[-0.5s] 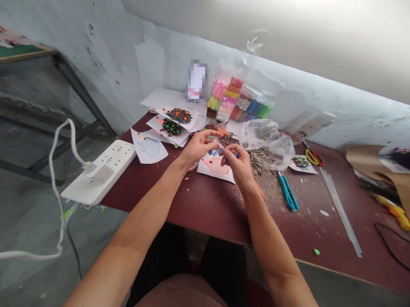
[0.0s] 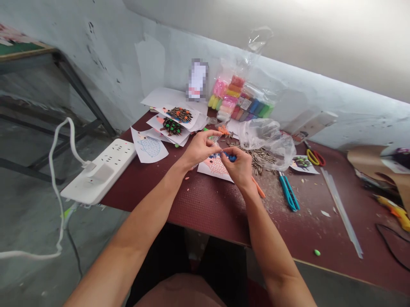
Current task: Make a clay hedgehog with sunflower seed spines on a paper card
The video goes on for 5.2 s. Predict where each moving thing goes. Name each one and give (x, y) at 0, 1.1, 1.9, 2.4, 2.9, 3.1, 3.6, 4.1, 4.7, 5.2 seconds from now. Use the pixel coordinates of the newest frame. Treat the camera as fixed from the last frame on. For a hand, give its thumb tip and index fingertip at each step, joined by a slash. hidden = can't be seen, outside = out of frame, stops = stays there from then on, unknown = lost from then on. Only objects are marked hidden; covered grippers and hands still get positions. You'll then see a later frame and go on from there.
left hand: (221, 149)/(223, 135) (222, 143)/(221, 132) (222, 140)/(219, 133) (224, 146)/(220, 135) (221, 147)/(219, 141) (220, 145)/(217, 139) (220, 144)/(218, 139) (224, 151)/(221, 138) (224, 148)/(221, 137) (224, 146)/(221, 135)
right hand: (221, 153)/(221, 155) (222, 147)/(224, 155) (225, 145)/(223, 153) (223, 146)/(225, 154) (225, 145)/(227, 155) (230, 142)/(229, 156) (218, 150)/(223, 156) (223, 148)/(226, 153) stops

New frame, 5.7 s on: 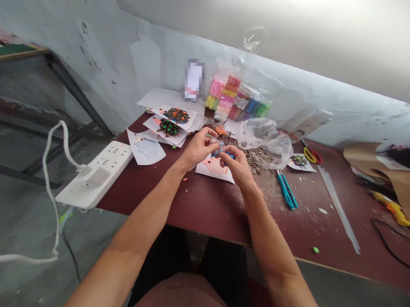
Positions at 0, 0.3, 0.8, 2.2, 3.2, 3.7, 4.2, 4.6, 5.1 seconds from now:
left hand: (218, 146)/(217, 137) (218, 148)/(219, 140) (220, 150)/(219, 140) (214, 134)/(215, 134) (217, 148)/(222, 140) (215, 145)/(218, 136) (218, 147)/(218, 144) (220, 148)/(218, 151) (221, 148)/(218, 147)

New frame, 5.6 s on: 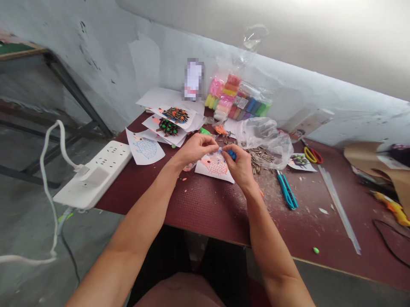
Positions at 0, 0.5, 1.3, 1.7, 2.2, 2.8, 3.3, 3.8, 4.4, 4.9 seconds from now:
blue clay lump: (231, 154) (230, 156) (239, 155) (235, 156) (231, 156) (232, 158) (228, 155) (223, 153) (225, 147) (221, 154)
small clear plastic wrapper: (218, 153) (218, 152) (214, 150) (208, 144) (212, 151) (206, 137) (187, 153) (180, 158) (173, 158) (173, 158)
left hand: (219, 148)/(217, 152) (218, 147)/(216, 153) (214, 141)/(212, 146) (211, 138)/(212, 137) (212, 144)/(213, 144) (202, 132)/(205, 130) (180, 150)/(187, 147) (177, 148)/(184, 146) (230, 153)/(227, 146) (225, 155)/(220, 152)
right hand: (223, 152)/(220, 153) (216, 152)/(219, 155) (230, 149)/(226, 147) (221, 150)/(219, 150) (218, 151)/(218, 150) (232, 141)/(230, 154) (217, 154)/(220, 151) (217, 151)/(218, 157) (224, 145)/(220, 147) (220, 152)/(222, 155)

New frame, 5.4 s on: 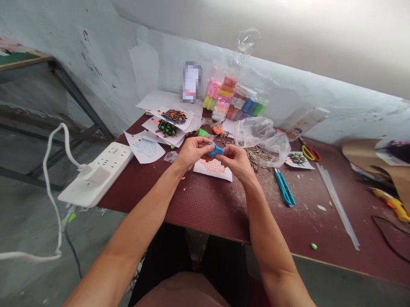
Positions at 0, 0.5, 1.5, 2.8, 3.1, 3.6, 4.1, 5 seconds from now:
blue clay lump: (217, 152) (218, 154) (218, 157) (214, 163) (214, 162) (214, 163) (212, 161) (211, 162)
left hand: (219, 146)/(214, 145) (222, 158)/(217, 150) (220, 153)/(216, 153) (208, 158)/(214, 157) (207, 159)/(211, 158) (207, 158)/(212, 159) (204, 157)/(212, 155) (202, 159)/(211, 154)
right hand: (213, 155)/(221, 157) (220, 148)/(222, 154) (216, 150)/(218, 149) (218, 158)/(216, 158) (218, 155)/(216, 158) (224, 160)/(213, 159) (214, 168)/(207, 168) (211, 169)/(202, 166)

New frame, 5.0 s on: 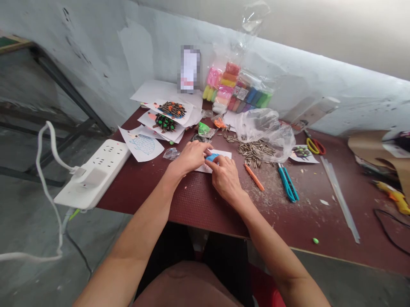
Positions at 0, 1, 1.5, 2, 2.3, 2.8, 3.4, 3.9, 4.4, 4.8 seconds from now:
left hand: (203, 155)/(213, 150) (203, 155)/(213, 150) (202, 156)/(213, 151) (202, 152)/(214, 146) (204, 154)/(214, 149) (200, 160)/(214, 150) (207, 158)/(223, 140) (204, 147)/(212, 143) (210, 166)/(221, 151) (208, 168)/(219, 152)
right hand: (213, 165)/(204, 162) (211, 166)/(204, 163) (211, 166)/(203, 163) (210, 167)/(203, 165) (212, 166)/(204, 164) (211, 167)/(204, 165) (214, 161)/(210, 162) (224, 161)/(215, 158) (218, 164)/(210, 160) (218, 166)/(210, 165)

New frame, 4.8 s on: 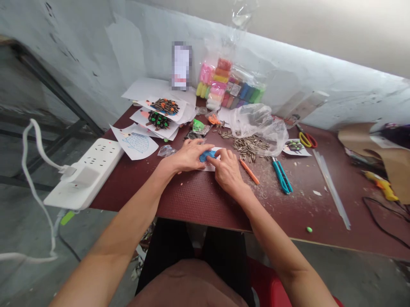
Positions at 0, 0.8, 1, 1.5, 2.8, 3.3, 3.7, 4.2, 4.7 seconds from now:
right hand: (213, 162)/(205, 161) (215, 171)/(205, 163) (217, 169)/(205, 161) (212, 166)/(203, 164) (208, 163)/(197, 159) (207, 161)/(197, 158) (207, 161)/(198, 157) (209, 161)/(201, 158) (208, 164)/(198, 160)

